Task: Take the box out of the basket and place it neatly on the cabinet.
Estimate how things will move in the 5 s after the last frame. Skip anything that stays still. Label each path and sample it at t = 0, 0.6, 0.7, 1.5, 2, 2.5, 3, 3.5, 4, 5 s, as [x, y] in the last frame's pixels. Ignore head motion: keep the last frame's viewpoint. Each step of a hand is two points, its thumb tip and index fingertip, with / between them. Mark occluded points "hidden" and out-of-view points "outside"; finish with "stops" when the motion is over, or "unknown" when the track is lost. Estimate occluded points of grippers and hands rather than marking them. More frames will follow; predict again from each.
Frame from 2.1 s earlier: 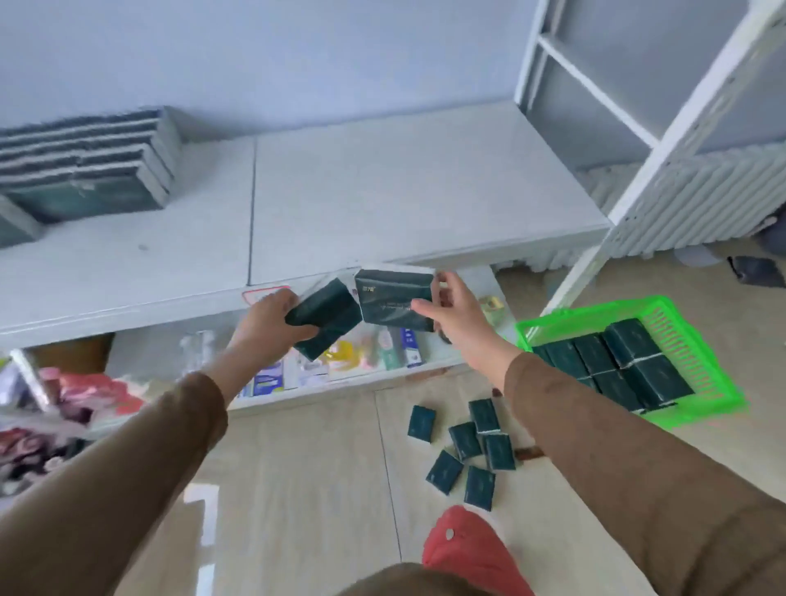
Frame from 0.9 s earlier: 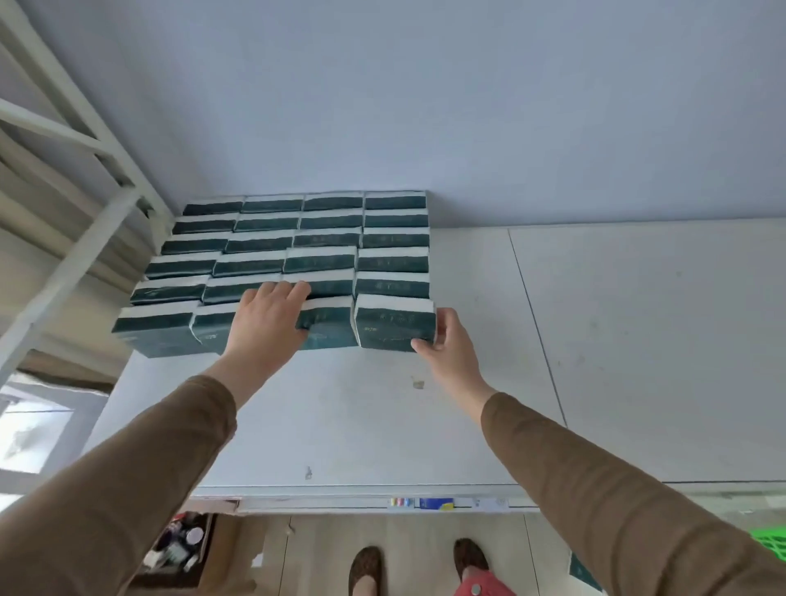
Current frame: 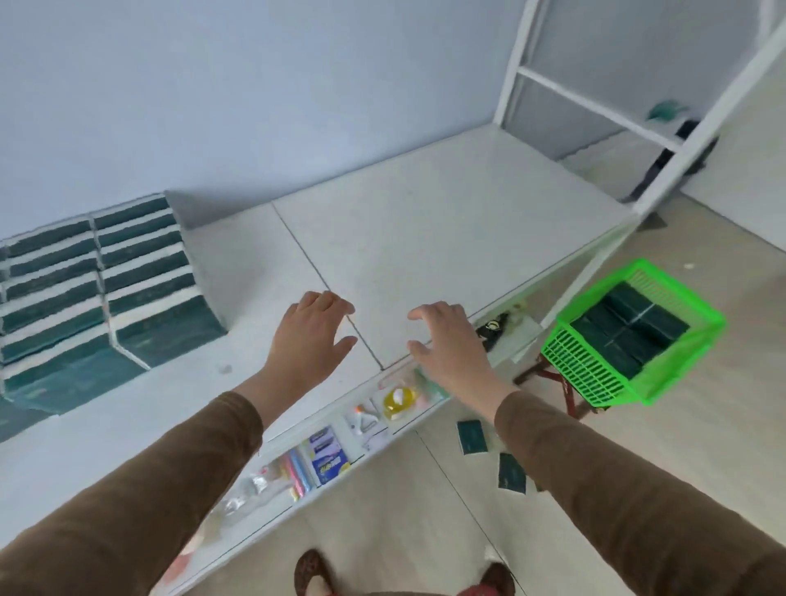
dark green box: [628, 301] [628, 301] [628, 301] [628, 301] [628, 305] [613, 303] [505, 327] [329, 276] [213, 196] [195, 205]
dark green box: [662, 324] [662, 324] [662, 324] [662, 324] [647, 321] [659, 303] [594, 305] [403, 242] [290, 182] [258, 184]
left hand: [353, 338]/[350, 311] [595, 344]/[590, 327] [611, 331]/[606, 315] [639, 298]/[634, 286] [615, 301]/[622, 290] [606, 310]/[599, 297] [495, 351]/[479, 327] [310, 287]/[296, 266] [193, 206]/[185, 184] [262, 209]/[251, 187]
right hand: [412, 340]/[412, 315] [655, 357]/[653, 341] [665, 351]/[665, 336] [685, 316]/[686, 311] [665, 339]/[663, 325] [667, 318]/[666, 301] [605, 310]/[602, 284] [419, 253]/[419, 229] [308, 198]/[314, 181] [345, 206]/[347, 190]

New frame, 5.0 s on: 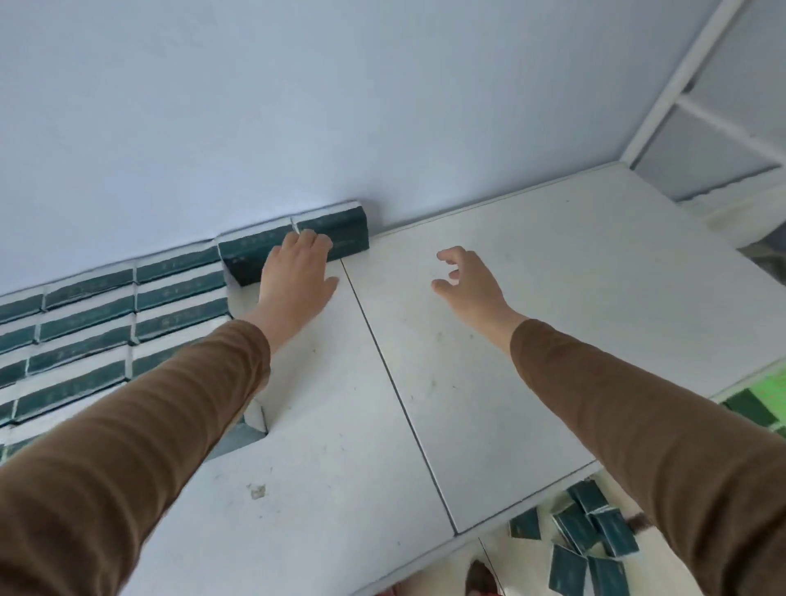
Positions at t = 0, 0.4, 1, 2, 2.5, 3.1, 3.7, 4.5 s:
dark green box: hidden hidden outside [685, 461] [739, 453] [712, 525] [371, 373] [271, 271]
dark green box: hidden hidden outside [696, 496] [760, 488] outside [468, 356] [338, 254]
left hand: [335, 278]/[326, 248] [575, 364]/[568, 333] outside [674, 450]/[675, 439] [712, 449]/[717, 434] [679, 526]/[649, 507] [347, 379]/[326, 351] [256, 289]/[240, 261]
right hand: [436, 281]/[440, 257] [677, 390]/[666, 359] outside [723, 515]/[721, 500] [777, 506]/[782, 493] outside [484, 357]/[490, 328] [361, 263]/[375, 239]

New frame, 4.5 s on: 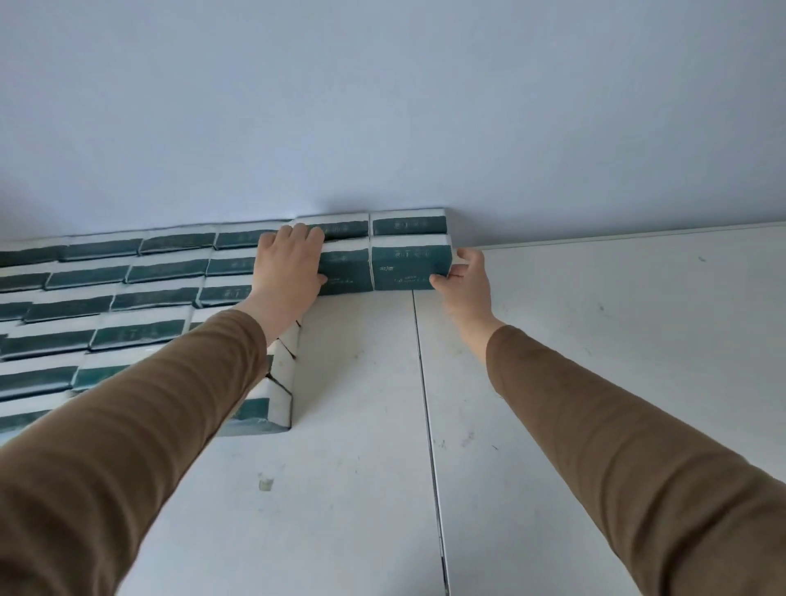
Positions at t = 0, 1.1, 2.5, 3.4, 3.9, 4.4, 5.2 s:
dark green box: hidden hidden outside [365, 323] [342, 293] [338, 303] [338, 303]
dark green box: hidden hidden outside [462, 327] [412, 290] stops
left hand: [321, 279]/[312, 249] outside outside [349, 335]/[339, 293] [319, 306]/[311, 273] [533, 379]/[524, 336] outside
right hand: [432, 278]/[454, 255] outside outside [475, 334]/[497, 302] [425, 297]/[455, 269] [609, 386]/[608, 353] outside

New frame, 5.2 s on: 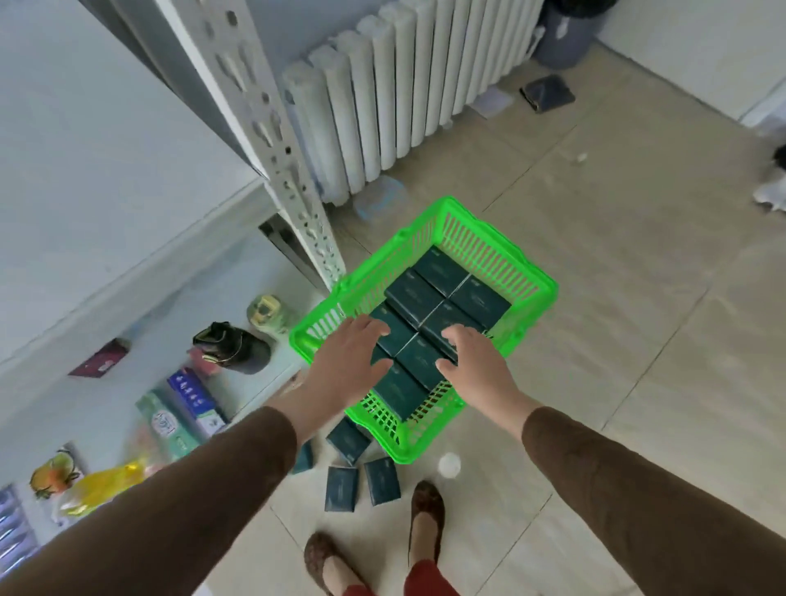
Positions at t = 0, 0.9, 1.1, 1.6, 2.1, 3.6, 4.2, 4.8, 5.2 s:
dark green box: [414, 295] [408, 314] [385, 311] outside outside hidden hidden hidden hidden
dark green box: [448, 322] [439, 335] [435, 324] outside outside hidden hidden hidden hidden
dark green box: [440, 269] [440, 269] [440, 269] [440, 269] [440, 269] [440, 269] [440, 269] [443, 284] [394, 297]
dark green box: [480, 301] [480, 301] [480, 301] [480, 301] [480, 301] [480, 301] [480, 301] [466, 301] [447, 301]
left hand: [390, 361]/[385, 333] [384, 311]/[391, 294] [373, 331]/[358, 306] outside outside outside [420, 306]/[421, 282] [421, 279]/[441, 255] [386, 317]/[375, 287]
right hand: [439, 361]/[445, 336] [446, 355]/[463, 328] [445, 341]/[452, 308] outside outside outside [484, 307]/[487, 290] [488, 313]/[482, 288] [451, 319]/[453, 290]

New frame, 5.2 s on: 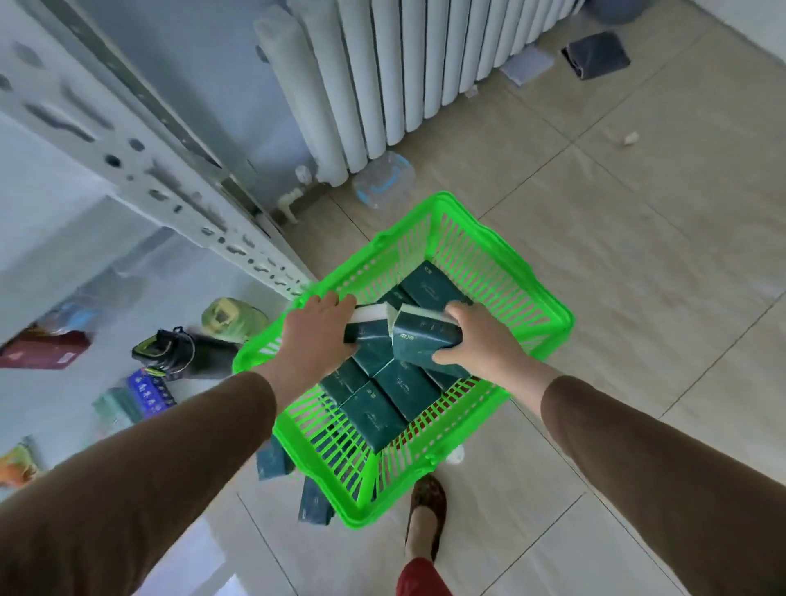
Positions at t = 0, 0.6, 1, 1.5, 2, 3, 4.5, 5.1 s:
dark green box: [367, 324] outside outside outside outside stops
dark green box: [427, 339] hidden outside outside outside stops
dark green box: hidden hidden hidden hidden hidden [339, 383] hidden outside
dark green box: [373, 415] hidden hidden hidden hidden [368, 417] outside outside
left hand: [358, 345]/[349, 308] outside outside outside outside [322, 382]/[333, 364] unknown

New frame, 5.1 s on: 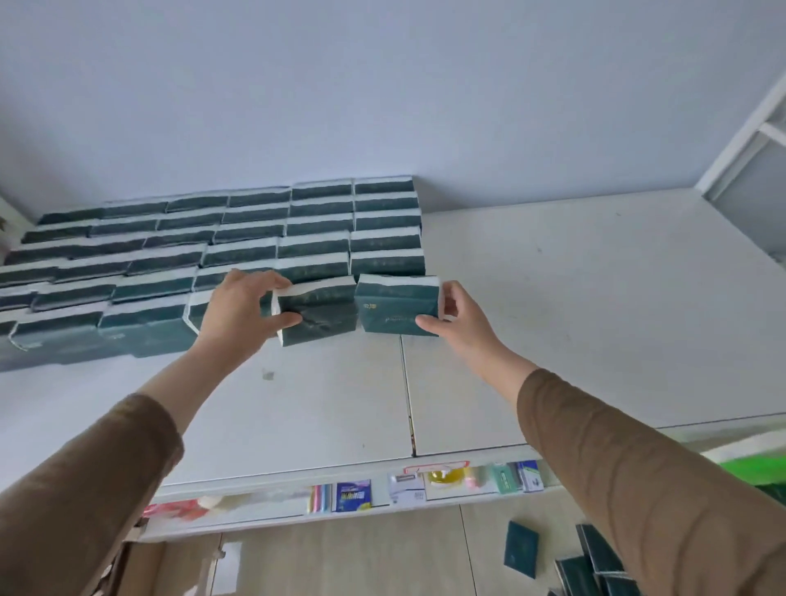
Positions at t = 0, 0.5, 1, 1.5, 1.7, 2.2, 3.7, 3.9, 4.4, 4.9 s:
dark green box: hidden hidden hidden hidden hidden outside [779, 485] [686, 438] [495, 243] [455, 187]
dark green box: hidden hidden hidden hidden hidden outside outside outside [596, 269] [527, 202]
left hand: [301, 318]/[291, 288] [295, 309]/[284, 285] [297, 317]/[272, 277] [535, 395]/[528, 346] [692, 469]/[694, 421] outside [754, 513]/[731, 472] [655, 467]/[642, 413] [474, 254]/[457, 218] [440, 191]/[430, 166]
right hand: [419, 320]/[433, 306] [420, 317]/[428, 297] [403, 317]/[428, 293] [627, 405]/[635, 370] outside outside outside outside [620, 286]/[624, 265] [543, 212]/[553, 208]

